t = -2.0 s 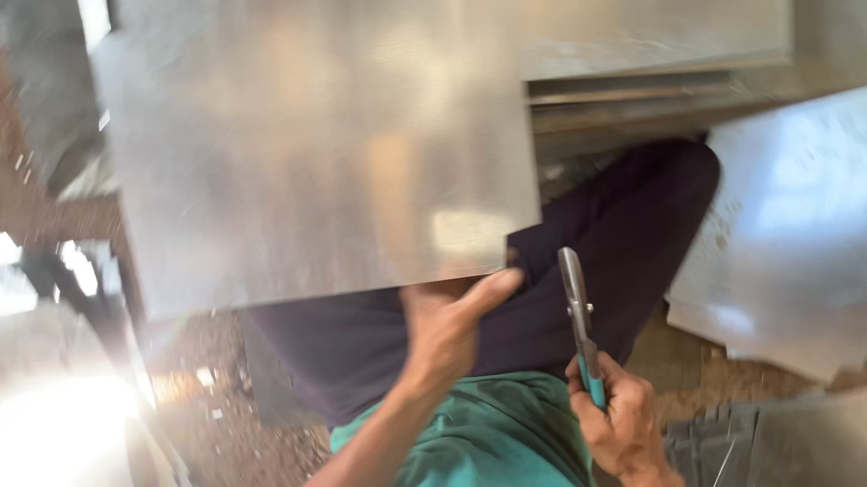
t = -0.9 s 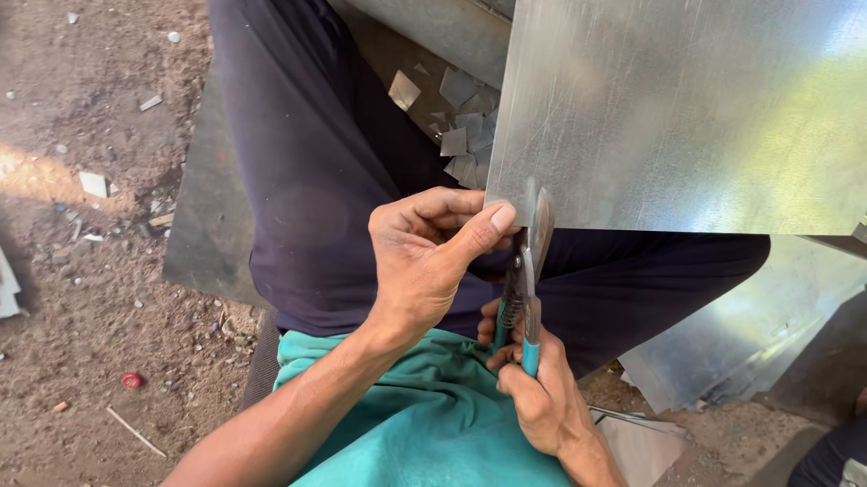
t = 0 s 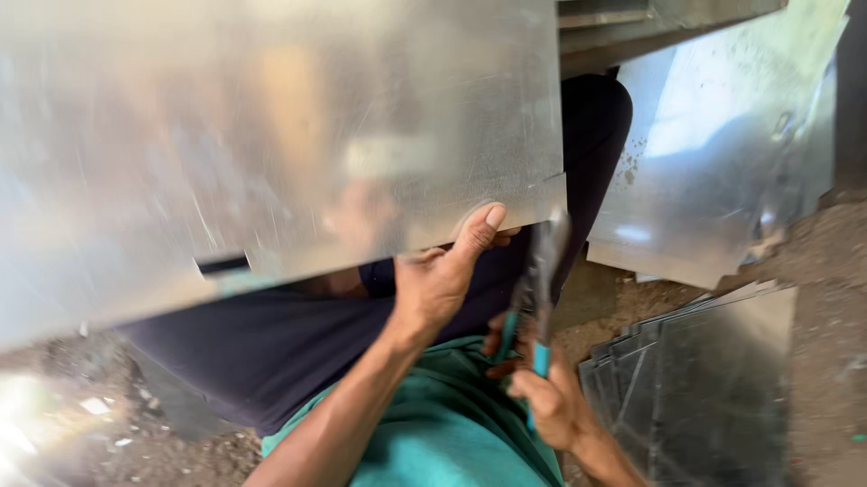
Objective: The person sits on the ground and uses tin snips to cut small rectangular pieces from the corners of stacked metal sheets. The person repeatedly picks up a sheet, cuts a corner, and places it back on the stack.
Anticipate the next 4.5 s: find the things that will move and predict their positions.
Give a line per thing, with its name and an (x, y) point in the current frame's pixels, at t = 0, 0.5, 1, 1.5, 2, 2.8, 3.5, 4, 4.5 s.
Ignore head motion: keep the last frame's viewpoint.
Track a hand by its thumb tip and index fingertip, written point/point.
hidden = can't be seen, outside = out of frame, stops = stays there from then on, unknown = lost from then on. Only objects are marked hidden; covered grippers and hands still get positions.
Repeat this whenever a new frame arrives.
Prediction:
tin snips with teal handles: (538, 300) (536, 280) (560, 321) (519, 296) (417, 287) (436, 280) (531, 280) (527, 271) (531, 284)
slotted metal sheet: (278, 135) (321, 130) (239, 150) (374, 84) (369, 80) (380, 85) (335, 108) (349, 101) (317, 107)
left hand: (485, 216)/(486, 216) (512, 216)/(508, 202) (514, 219)/(501, 213) (113, 264)/(132, 248) (298, 252)/(310, 235) (281, 186)/(299, 213) (509, 203)/(503, 192) (511, 195)/(504, 181) (339, 225)/(355, 196)
right hand: (518, 375)/(497, 323) (525, 354)/(509, 327) (548, 356)/(546, 345) (526, 361)/(513, 354) (437, 379)/(408, 329) (453, 348)/(453, 348) (505, 361)/(485, 310) (509, 336)/(504, 328) (542, 341)/(541, 334)

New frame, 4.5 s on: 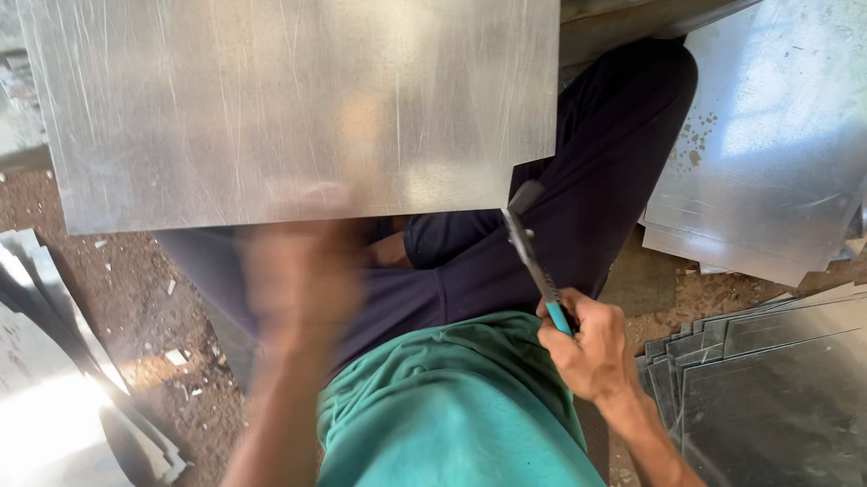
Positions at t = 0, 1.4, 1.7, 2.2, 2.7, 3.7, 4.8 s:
tin snips with teal handles: (535, 271) (469, 271) (563, 291) (535, 267) (554, 262) (515, 285) (540, 236)
slotted metal sheet: (298, 101) (491, 72) (300, 114) (309, 111) (214, 55) (794, 88) (727, 124)
left hand: (331, 220)/(345, 190) (310, 117)/(329, 175) (465, 197)/(475, 207) (512, 198)/(511, 186) (512, 194)/(490, 175) (730, 161)/(767, 120) (217, 233)/(171, 214)
right hand: (547, 329)/(547, 322) (482, 343)/(479, 336) (540, 371)/(525, 322) (522, 342)/(506, 301) (568, 313)/(569, 303) (520, 324)/(517, 322) (537, 277)/(528, 262)

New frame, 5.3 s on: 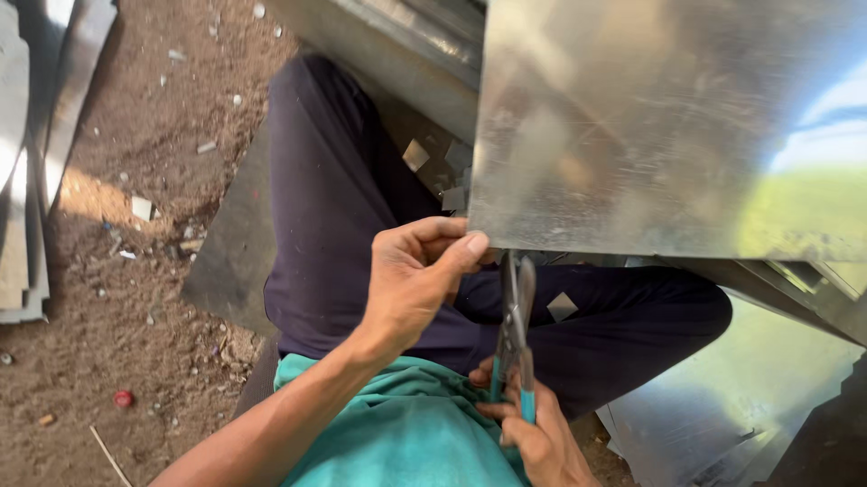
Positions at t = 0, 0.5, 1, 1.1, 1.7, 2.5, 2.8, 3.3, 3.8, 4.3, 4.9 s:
tin snips with teal handles: (515, 341) (507, 315) (531, 327) (558, 351) (606, 377) (569, 379) (561, 385) (548, 319) (554, 327) (588, 389) (600, 384)
slotted metal sheet: (677, 122) (642, 157) (666, 177) (600, 154) (521, 157) (492, 153) (597, 188) (687, 200) (686, 215) (495, 141) (528, 156)
left hand: (475, 241)/(482, 232) (471, 244)/(480, 231) (537, 137)/(509, 190) (526, 190)/(515, 236) (640, 316)/(622, 262) (566, 321)/(547, 281) (441, 175)/(456, 174) (535, 241)/(541, 237) (558, 205)/(546, 217) (610, 293)/(596, 304) (644, 326)/(640, 319)
right hand: (510, 421)/(486, 360) (497, 396)/(480, 344) (527, 393)/(524, 390) (563, 422)/(535, 387) (569, 435)/(566, 384) (558, 425)/(555, 417) (542, 443)/(530, 432) (527, 394)/(512, 346) (545, 386)/(538, 386) (543, 444)/(538, 393) (556, 430)/(550, 405)

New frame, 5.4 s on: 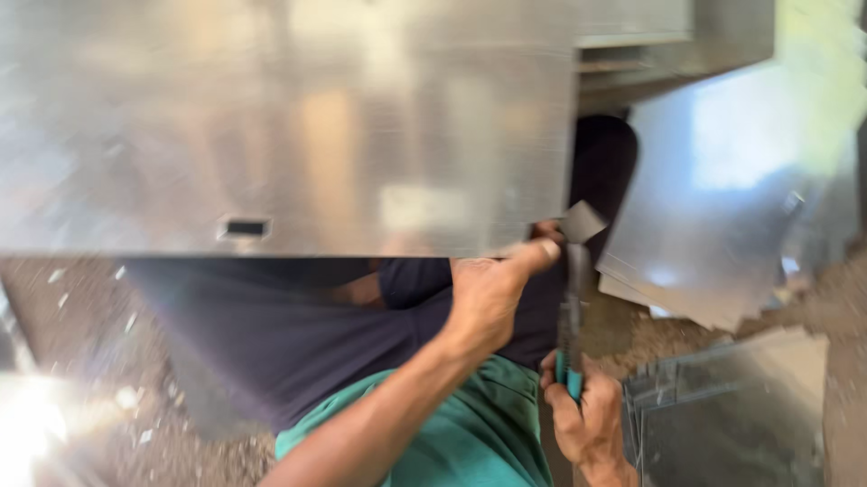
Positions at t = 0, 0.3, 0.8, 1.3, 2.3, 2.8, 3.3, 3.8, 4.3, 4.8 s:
tin snips with teal handles: (572, 322) (537, 313) (464, 306) (442, 272) (526, 287) (532, 265) (570, 287) (454, 292) (430, 265) (484, 306)
slotted metal sheet: (284, 122) (268, 118) (248, 120) (232, 113) (332, 120) (377, 109) (294, 130) (255, 120) (160, 133) (145, 113)
left hand: (553, 240)/(540, 217) (93, 217)/(55, 185) (331, 233)/(347, 220) (344, 232)/(358, 220) (495, 215)/(485, 192) (500, 208)/(469, 180) (333, 251)/(347, 220) (342, 234)/(353, 224) (325, 243)/(336, 233) (294, 191)/(333, 225)
right hand: (559, 371)/(552, 351) (544, 368)/(539, 361) (476, 393)/(453, 349) (450, 349)/(435, 320) (506, 361)/(491, 315) (515, 319)/(509, 314) (559, 357)/(547, 348) (463, 376)/(443, 335) (447, 340)/(434, 318) (490, 382)/(463, 357)

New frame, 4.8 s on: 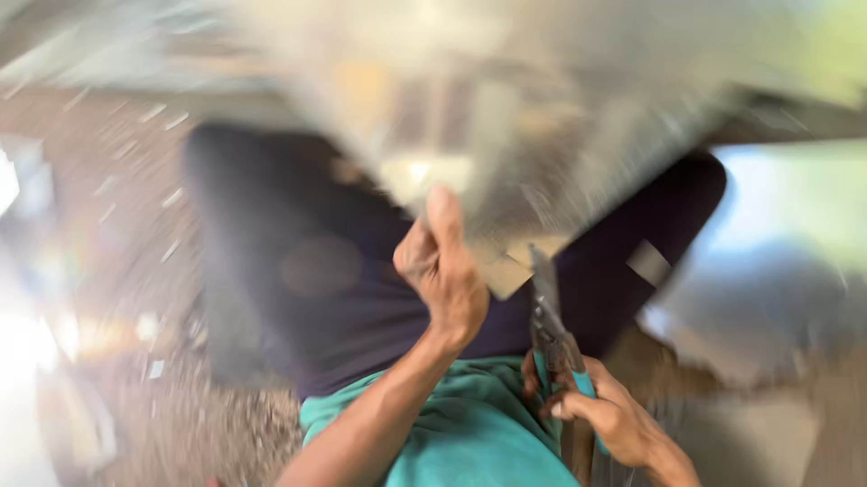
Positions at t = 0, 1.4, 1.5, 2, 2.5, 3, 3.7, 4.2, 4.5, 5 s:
tin snips with teal handles: (553, 327) (599, 302) (575, 320) (522, 315) (534, 294) (539, 312) (571, 359) (553, 313) (613, 321) (491, 303)
slotted metal sheet: (494, 95) outside outside (772, 179) (790, 239) stops
slotted metal sheet: outside outside outside outside outside outside outside outside outside (538, 23)
left hand: (436, 177)/(455, 220) (615, 264)/(598, 215) (571, 204)/(540, 146) (717, 256)/(704, 246) (584, 204)/(608, 197) (460, 233)/(445, 236) (559, 361)/(550, 401) (549, 306)/(563, 310) (369, 169)/(395, 172) (399, 211)/(411, 198)
right hand: (554, 405)/(517, 371) (588, 367)/(592, 361) (577, 368)/(584, 365) (526, 363)/(517, 358) (532, 354)/(524, 345) (528, 382)/(519, 355) (553, 340)/(547, 327) (508, 352)/(501, 324) (552, 319)/(549, 281) (497, 379)/(466, 326)

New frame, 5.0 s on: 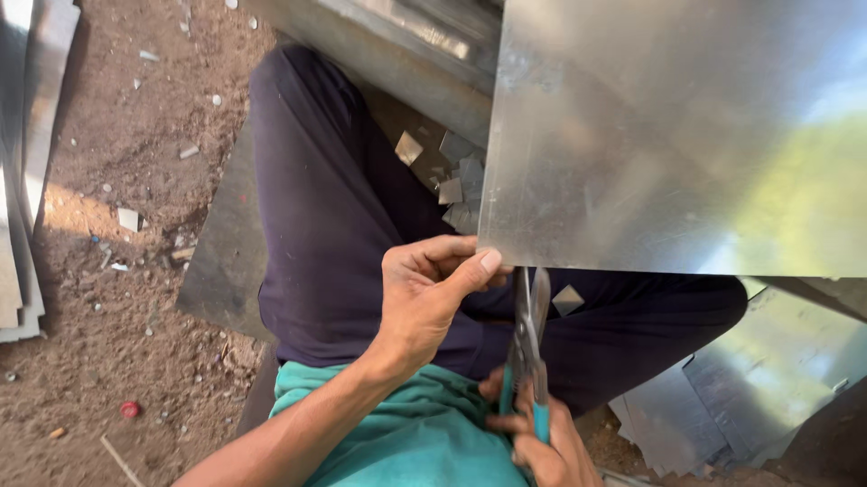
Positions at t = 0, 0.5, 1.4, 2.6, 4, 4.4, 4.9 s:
tin snips with teal handles: (526, 358) (524, 319) (591, 373) (609, 405) (521, 325) (585, 379) (594, 364)
slotted metal sheet: (684, 135) (656, 133) (587, 153) (566, 163) (687, 192) (498, 136) (582, 169)
left hand: (489, 255)/(497, 245) (486, 255)/(494, 245) (628, 309)/(624, 288) (365, 170)/(373, 138) (554, 180)/(529, 214) (577, 264)/(561, 286) (625, 305)/(623, 283)
right hand: (522, 438)/(490, 373) (515, 403)/(503, 369) (552, 441)/(546, 387) (570, 437)/(564, 421) (508, 391)/(498, 387) (552, 449)/(537, 398) (562, 431)/(554, 378)

